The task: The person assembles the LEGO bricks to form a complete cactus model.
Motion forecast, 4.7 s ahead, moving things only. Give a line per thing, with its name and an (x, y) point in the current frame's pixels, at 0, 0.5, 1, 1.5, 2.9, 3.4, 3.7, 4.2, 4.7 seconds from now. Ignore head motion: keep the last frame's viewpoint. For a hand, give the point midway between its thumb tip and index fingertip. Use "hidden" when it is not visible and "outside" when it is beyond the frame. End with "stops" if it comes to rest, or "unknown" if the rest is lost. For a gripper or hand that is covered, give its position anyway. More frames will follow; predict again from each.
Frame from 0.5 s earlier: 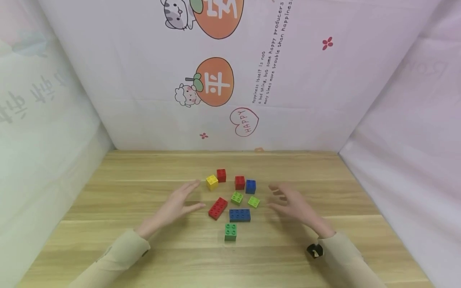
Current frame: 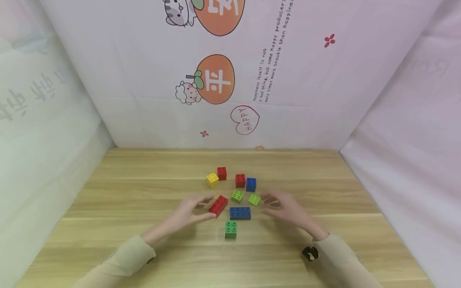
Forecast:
left hand: (221, 206) (229, 218) (234, 224) stops
right hand: (267, 204) (260, 208) (253, 209) (249, 211) (251, 211) (253, 211) (253, 212) (251, 217) (249, 221)

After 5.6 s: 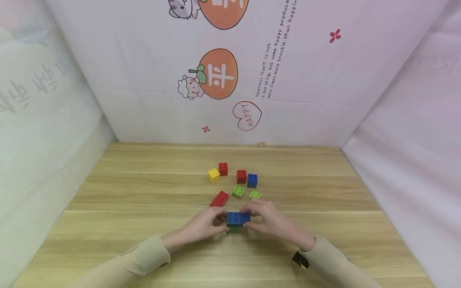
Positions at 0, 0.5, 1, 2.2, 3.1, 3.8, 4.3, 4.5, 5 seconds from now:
right hand: (249, 220) (245, 220) (246, 219) (245, 220) (247, 221) (247, 210) (250, 193) (250, 191) (247, 191)

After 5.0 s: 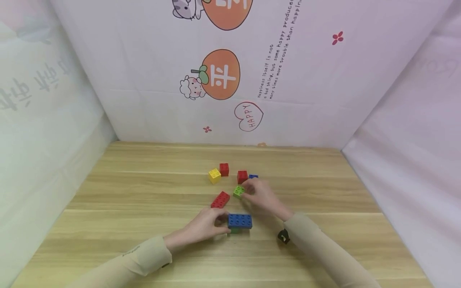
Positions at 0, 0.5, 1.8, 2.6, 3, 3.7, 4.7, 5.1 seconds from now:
lime green square LEGO brick: (238, 191) (238, 192) (239, 193) (239, 197) (239, 202) (236, 211) (235, 216) (235, 217)
right hand: (248, 192) (247, 193) (247, 194) (247, 198) (247, 204) (244, 213) (242, 217) (243, 218)

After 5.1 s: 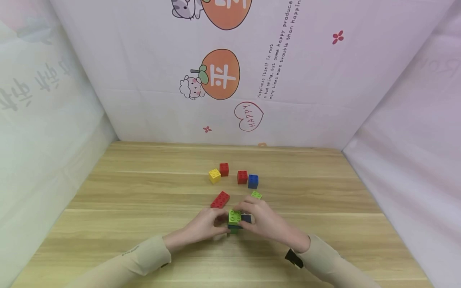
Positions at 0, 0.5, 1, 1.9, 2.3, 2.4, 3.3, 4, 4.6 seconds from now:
left hand: (237, 225) (238, 225) (238, 225) (238, 225) (238, 225) (238, 225) (237, 225) (235, 221) (229, 197)

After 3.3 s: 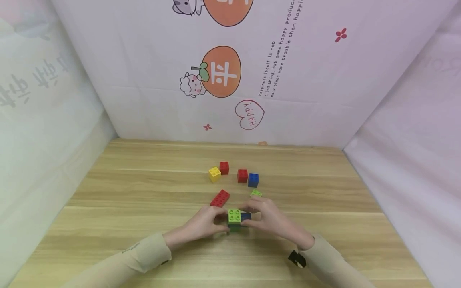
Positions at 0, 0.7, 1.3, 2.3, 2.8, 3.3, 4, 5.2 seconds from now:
long red LEGO brick: (220, 198) (220, 198) (221, 200) (221, 198) (219, 197) (218, 197) (227, 209) (229, 212)
left hand: (237, 224) (235, 220) (229, 196) (230, 202) (226, 199) (226, 198) (238, 211) (241, 213)

